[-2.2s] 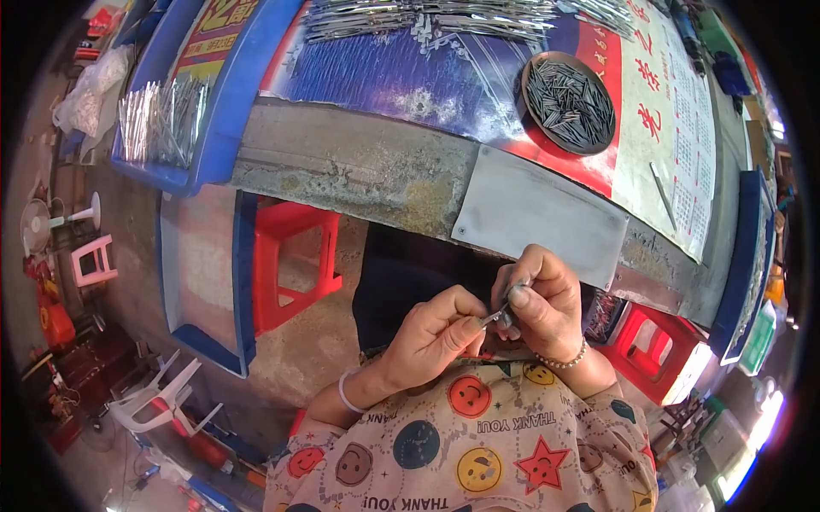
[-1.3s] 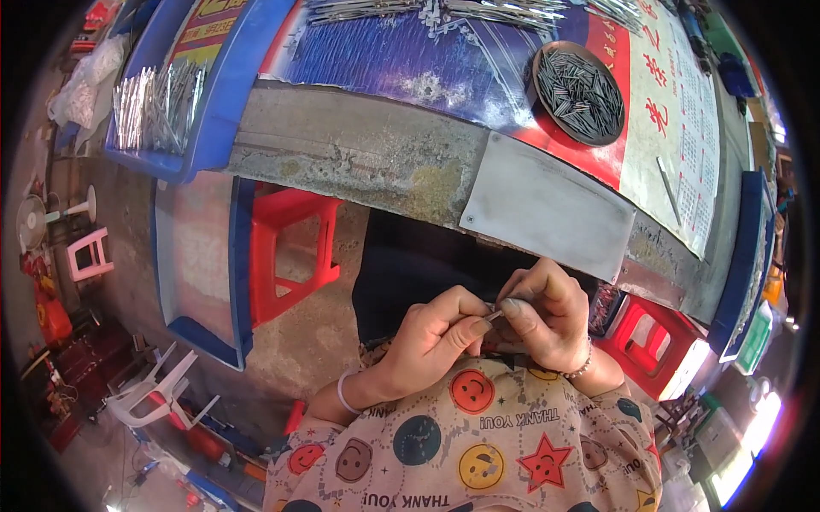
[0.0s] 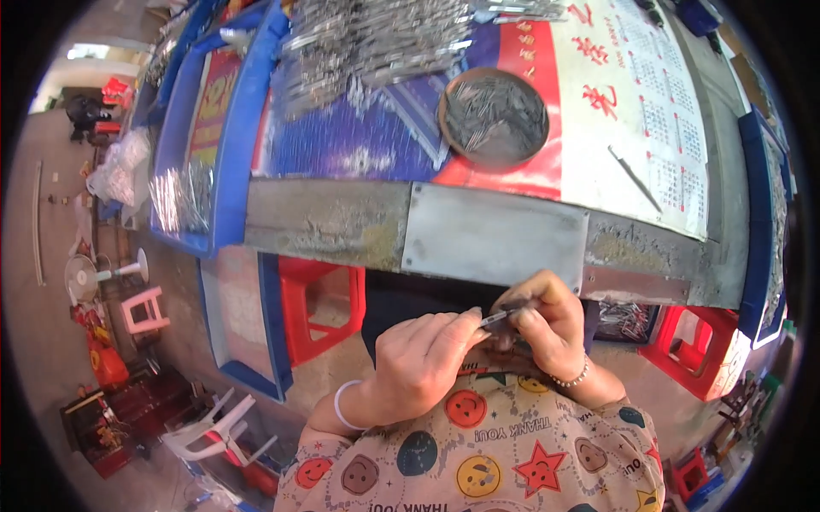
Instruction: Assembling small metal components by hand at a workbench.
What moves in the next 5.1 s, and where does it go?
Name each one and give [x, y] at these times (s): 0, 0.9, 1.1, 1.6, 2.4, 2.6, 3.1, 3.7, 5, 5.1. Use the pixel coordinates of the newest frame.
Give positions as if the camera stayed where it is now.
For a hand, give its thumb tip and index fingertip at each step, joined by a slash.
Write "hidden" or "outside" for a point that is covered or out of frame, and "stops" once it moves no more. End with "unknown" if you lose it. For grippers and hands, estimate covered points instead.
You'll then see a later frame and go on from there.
small dark metal tool: [519, 305] [579, 277] [578, 274] [584, 258] hidden hidden hidden hidden [535, 73] [536, 70]
left hand: [473, 331]/[472, 309] outside unknown
right hand: [520, 310]/[519, 306] [562, 275]/[576, 267] [566, 276]/[577, 267] [589, 258]/[591, 258] [591, 255]/[592, 255] [595, 249]/[593, 250] [592, 245]/[592, 246] [581, 248]/[581, 250] [519, 109]/[521, 98] [519, 106]/[522, 94]

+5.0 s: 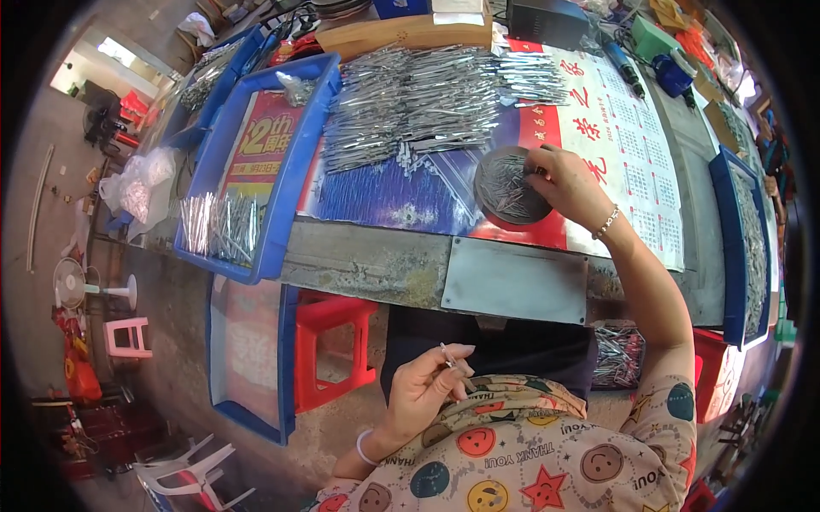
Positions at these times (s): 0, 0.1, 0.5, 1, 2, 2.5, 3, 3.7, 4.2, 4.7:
slim silver metal handle: [450, 361] [453, 361] [466, 346] [489, 343] [496, 354] [494, 356] [492, 356] [487, 355] [492, 369] [497, 370]
small dark metal tool: [547, 148] [548, 146] hidden hidden [507, 320] [510, 317] [510, 316] [509, 317] [516, 336] [528, 347]
left hand: [460, 372]/[466, 350] [462, 369]/[470, 347] [475, 359]/[477, 345] [495, 360]/[493, 345] [485, 363]/[499, 363] [480, 363]/[498, 366] [479, 361]/[499, 369] [477, 362]/[493, 366] [480, 377]/[494, 377] [489, 385]/[492, 367]
right hand: [534, 177]/[535, 169] [535, 175]/[537, 166] [534, 208]/[539, 202] [512, 341]/[496, 324] [499, 329]/[507, 328] [507, 322]/[511, 323] [507, 322]/[511, 322] [501, 325]/[506, 325] [508, 345]/[512, 344] [517, 354]/[522, 353]

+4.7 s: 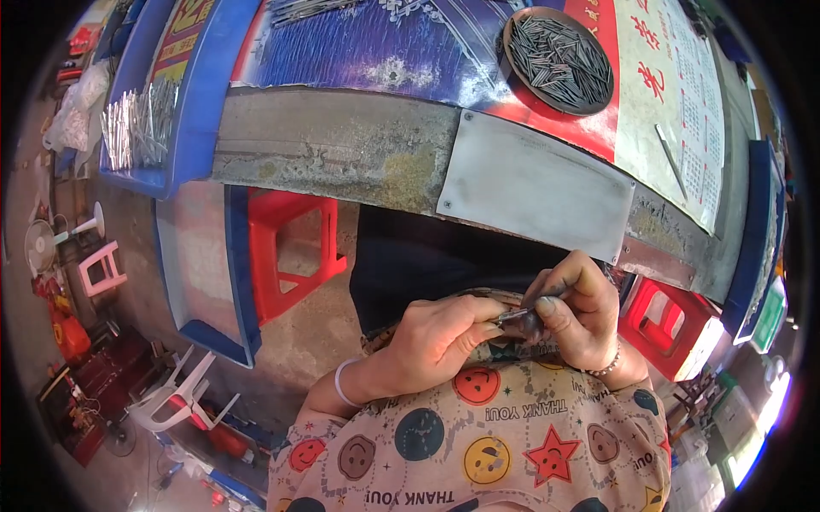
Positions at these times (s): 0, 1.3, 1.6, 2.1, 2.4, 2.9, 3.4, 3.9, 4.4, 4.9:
slim silver metal handle: [510, 315] [519, 300] [521, 292] [612, 49] outside hidden hidden hidden hidden hidden
slim silver metal handle: hidden hidden hidden hidden hidden hidden [195, 96] [209, 70] [166, 130] [480, 266]
small dark metal tool: [556, 291] [547, 280] [551, 273] [638, 243] [631, 248] hidden hidden hidden hidden hidden
left hand: [495, 330]/[504, 309] [486, 319]/[502, 289] [487, 312]/[503, 282] [597, 54]/[616, 39] outside outside [186, 107]/[186, 101] [213, 94]/[209, 81] [186, 167]/[166, 105] [476, 299]/[489, 256]
right hand: [541, 300]/[545, 297] [537, 286]/[540, 290] [541, 279]/[541, 285] [636, 242]/[637, 239] [618, 246]/[632, 242] [633, 235]/[633, 234] [641, 209]/[638, 219] [633, 214]/[633, 220] [610, 220]/[618, 225] [627, 112]/[632, 94]

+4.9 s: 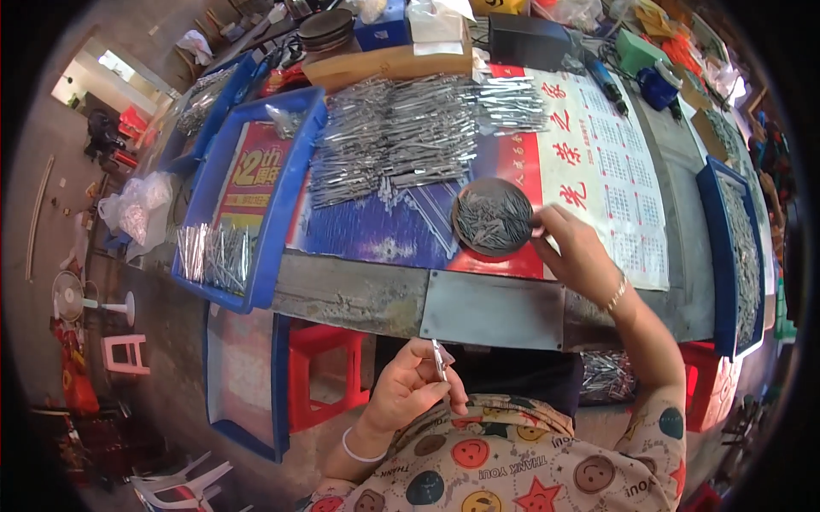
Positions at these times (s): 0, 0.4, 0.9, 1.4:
slim silver metal handle: [439, 362] [440, 383] [468, 380] [476, 378]
left hand: [443, 385]/[445, 356] [438, 397]/[442, 380] [457, 395]/[469, 382] [470, 387]/[476, 378]
right hand: [540, 241]/[541, 226] [509, 221]/[504, 212] [499, 209]/[507, 207] [507, 200]/[515, 209]

